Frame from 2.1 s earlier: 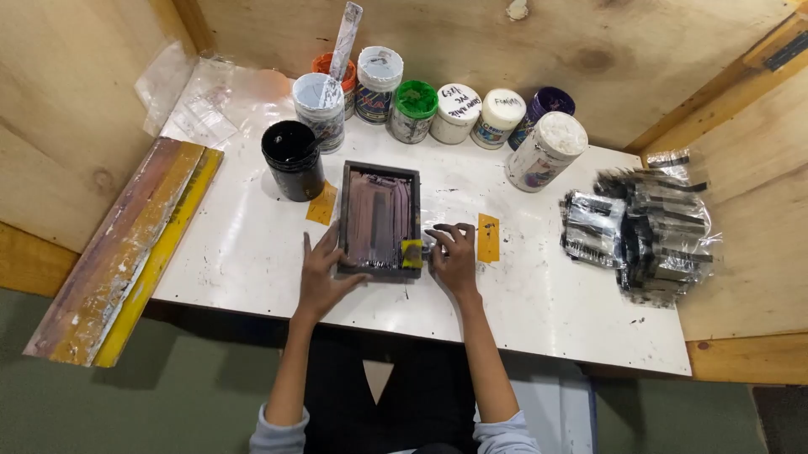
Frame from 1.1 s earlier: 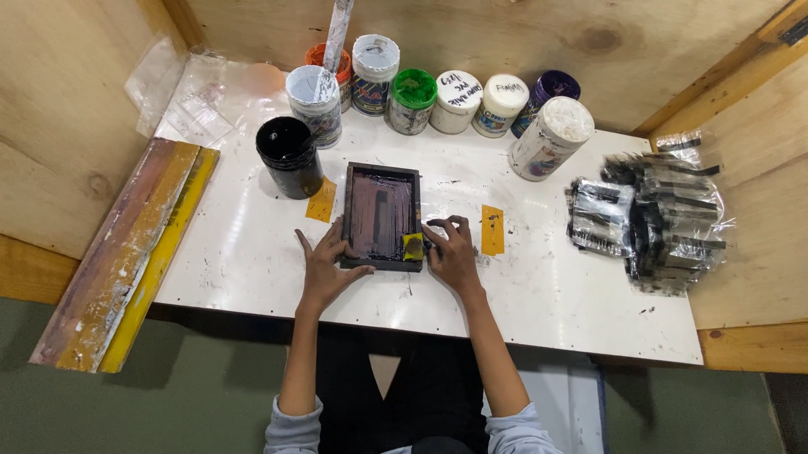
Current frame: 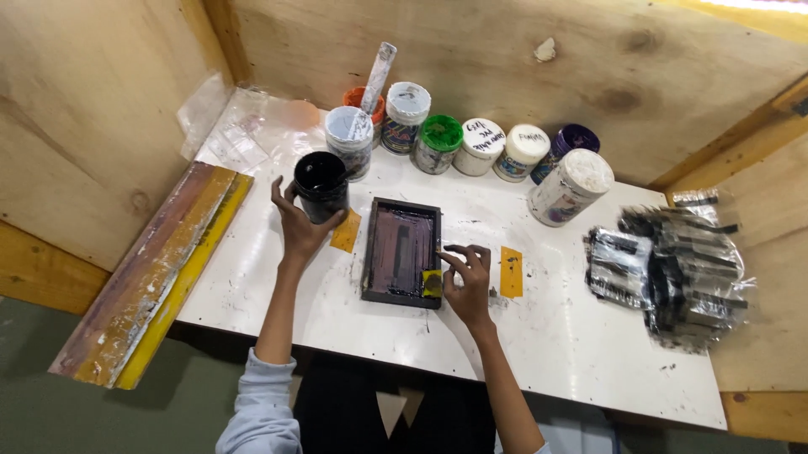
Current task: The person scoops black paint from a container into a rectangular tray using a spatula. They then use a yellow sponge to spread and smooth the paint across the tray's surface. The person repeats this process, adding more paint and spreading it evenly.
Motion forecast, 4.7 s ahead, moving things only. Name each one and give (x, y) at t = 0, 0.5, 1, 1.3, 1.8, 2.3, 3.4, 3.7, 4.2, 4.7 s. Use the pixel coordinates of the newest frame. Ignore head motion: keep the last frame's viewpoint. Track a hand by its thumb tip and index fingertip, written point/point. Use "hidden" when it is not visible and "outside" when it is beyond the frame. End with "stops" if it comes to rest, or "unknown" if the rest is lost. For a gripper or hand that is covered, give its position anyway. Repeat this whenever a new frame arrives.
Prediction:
black paint jar: (322, 187) (337, 209) (338, 209) (338, 209) (338, 206) (335, 204) (328, 196) stops
long black spatula: (352, 199) (367, 222) (371, 220) (385, 204) (417, 203) (433, 193) (467, 209) (457, 212) stops
left hand: (343, 216)/(277, 179) (346, 233)/(309, 200) (345, 228)/(311, 202) (345, 229)/(310, 201) (343, 226)/(310, 200) (345, 225)/(307, 198) (346, 223)/(297, 196) stops
right hand: (455, 267)/(437, 254) (386, 249)/(366, 217) (387, 236)/(378, 216) (414, 210)/(408, 203) (461, 198)/(459, 191) (485, 182)/(487, 178) (501, 198)/(505, 195) (491, 200)/(495, 196) stops

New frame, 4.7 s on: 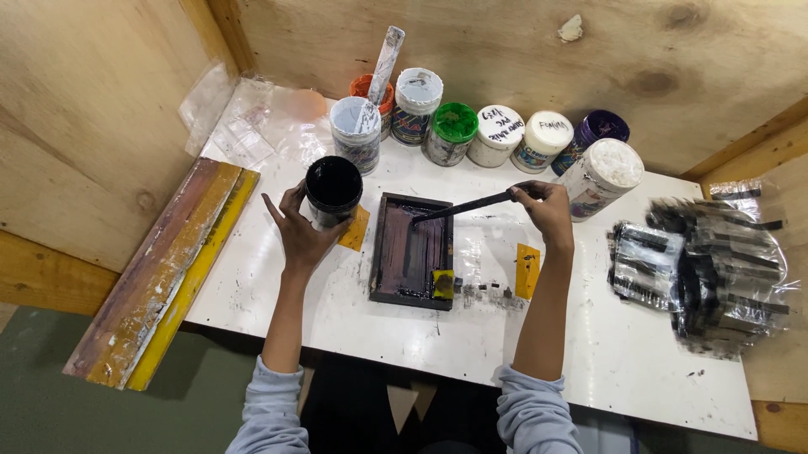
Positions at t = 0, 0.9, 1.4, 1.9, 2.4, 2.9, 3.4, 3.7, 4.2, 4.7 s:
long black spatula: (472, 204) (470, 204) (470, 203) (474, 203) (462, 188) (388, 200) (356, 179) (346, 172) (346, 165) (346, 165)
small yellow sponge squeegee: (443, 284) (443, 284) (443, 284) (443, 284) (443, 284) (443, 284) (443, 284) (443, 284) (440, 281) (425, 241)
left hand: (351, 219)/(300, 194) (350, 219)/(300, 193) (350, 218)/(299, 194) (349, 219)/(298, 193) (354, 220)/(307, 196) (357, 217)/(315, 198) (350, 214)/(302, 192) (348, 216)/(294, 192) (336, 210)/(273, 186) (417, 295)/(380, 258)
right hand: (508, 193)/(512, 186) (505, 190)/(506, 184) (503, 190)/(505, 186) (512, 190)/(514, 185) (515, 177)/(519, 172) (404, 202)/(398, 192) (433, 191)/(446, 153) (508, 181)/(511, 164) (448, 285)/(454, 284) (431, 249)/(442, 236)

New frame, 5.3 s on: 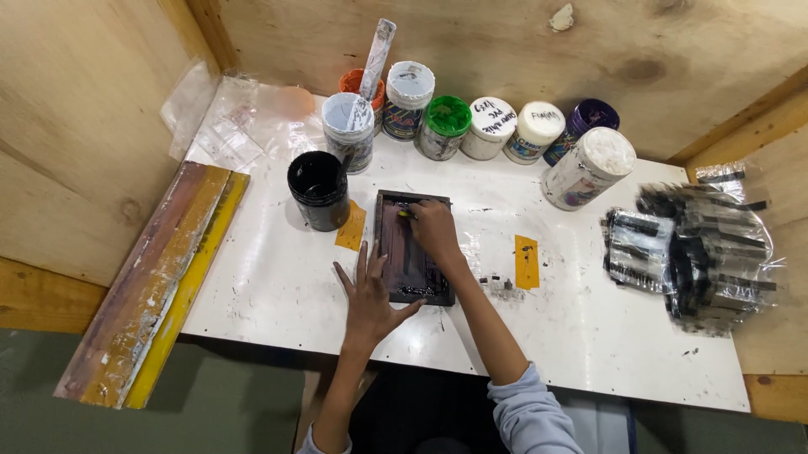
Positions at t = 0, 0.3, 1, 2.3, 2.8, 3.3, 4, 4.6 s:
small yellow sponge squeegee: (405, 212) (403, 218) (403, 225) (403, 251) (401, 262) (401, 273) (400, 276) (402, 208)
right hand: (413, 219)/(411, 210) (413, 225)/(408, 218) (415, 233)/(407, 222) (413, 261)/(407, 249) (414, 272)/(406, 261) (413, 283)/(405, 271) (410, 287)/(406, 280) (415, 214)/(406, 208)

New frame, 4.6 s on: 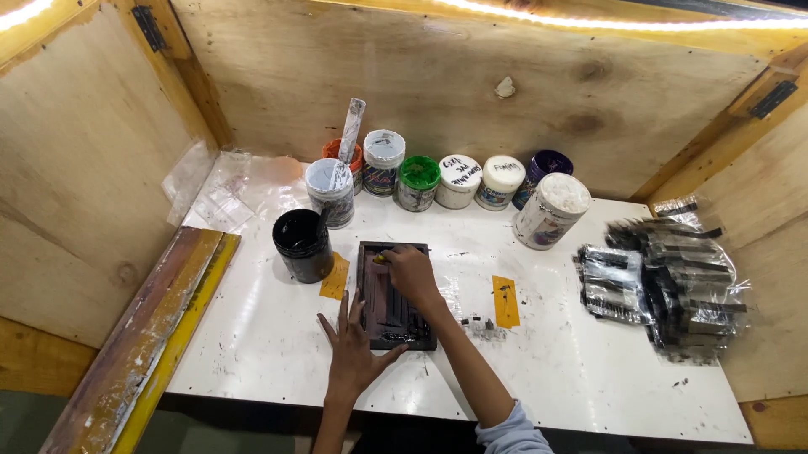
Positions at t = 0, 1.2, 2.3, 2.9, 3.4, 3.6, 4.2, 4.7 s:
black rectangular tray (screen frame): (396, 295) (396, 295) (396, 295) (396, 295) (390, 292) (382, 288) (407, 298) (420, 301)
small yellow sponge squeegee: (381, 259) (379, 291) (400, 288) (450, 274) (453, 277) (457, 276) (492, 263) (481, 259)
left hand: (408, 347)/(364, 301) (402, 347)/(364, 304) (408, 350)/(363, 306) (401, 352)/(368, 331) (390, 350)/(361, 341) (384, 351)/(345, 311) (412, 357)/(374, 315) (430, 354)/(398, 350)
right hand: (395, 264)/(386, 259) (385, 297)/(382, 291) (407, 296)/(405, 282) (455, 275)/(454, 269) (458, 277)/(451, 271) (463, 276)/(456, 270) (503, 265)/(496, 255) (487, 262)/(487, 254)

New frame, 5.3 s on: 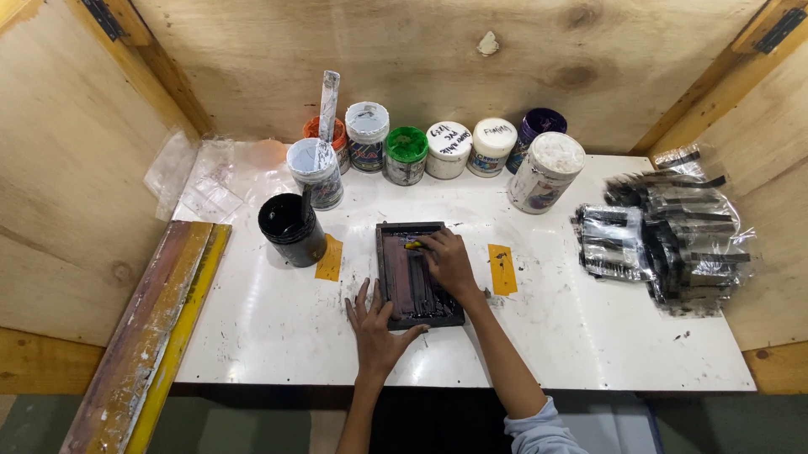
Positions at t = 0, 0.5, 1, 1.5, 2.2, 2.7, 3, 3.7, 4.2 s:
black rectangular tray (screen frame): (419, 274) (419, 274) (419, 274) (419, 274) (419, 274) (411, 267) (392, 264) (443, 271) (447, 269)
small yellow sponge squeegee: (414, 245) (414, 244) (406, 245) (405, 263) (411, 314) (469, 240) (482, 238) (513, 230) (448, 244)
left hand: (429, 326)/(397, 314) (428, 325)/(398, 320) (427, 326)/(397, 313) (428, 325)/(397, 311) (421, 325)/(396, 312) (416, 320)/(385, 322) (395, 329)/(368, 327) (452, 323)/(421, 316) (455, 321)/(424, 314)
right hand: (425, 252)/(417, 236) (424, 249)/(417, 241) (413, 247)/(405, 244) (416, 267)/(407, 262) (427, 317)/(412, 312) (474, 236)/(472, 232) (488, 237)/(487, 230) (520, 232)/(519, 226) (453, 248)/(452, 242)

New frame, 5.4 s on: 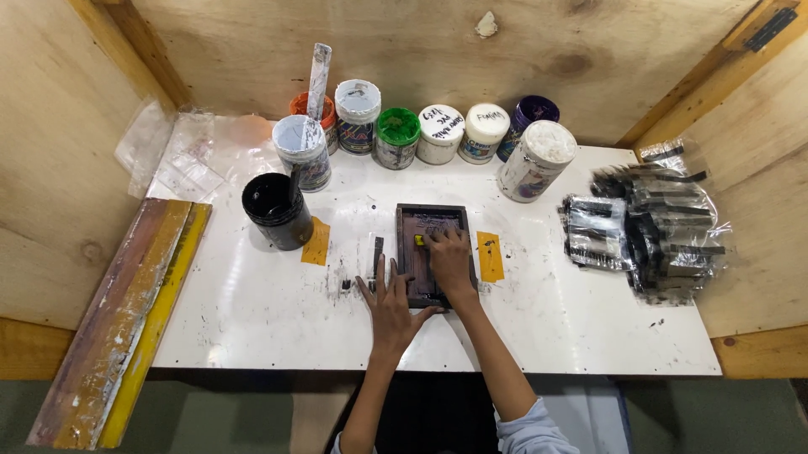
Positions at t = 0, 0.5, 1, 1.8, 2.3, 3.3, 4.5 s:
black rectangular tray (screen frame): (436, 255) (436, 255) (436, 255) (436, 255) (436, 255) (436, 257) (463, 229)
small yellow sponge squeegee: (420, 240) (421, 272) (422, 288) (423, 230) (425, 286) (428, 301) (463, 258)
clear plastic sheet with black stripes: (377, 252) (377, 252) (377, 252) (377, 252) (377, 252) (379, 258) (393, 265)
left hand: (440, 309)/(412, 282) (435, 307)/(408, 275) (433, 307)/(408, 274) (439, 311)/(408, 270) (440, 311)/(407, 269) (376, 258)/(376, 257) (371, 267)/(360, 237)
right hand: (431, 244)/(422, 240) (438, 276)/(423, 271) (435, 292)/(422, 286) (430, 233)/(427, 230) (437, 288)/(427, 284) (438, 310)/(425, 294) (470, 270)/(466, 253)

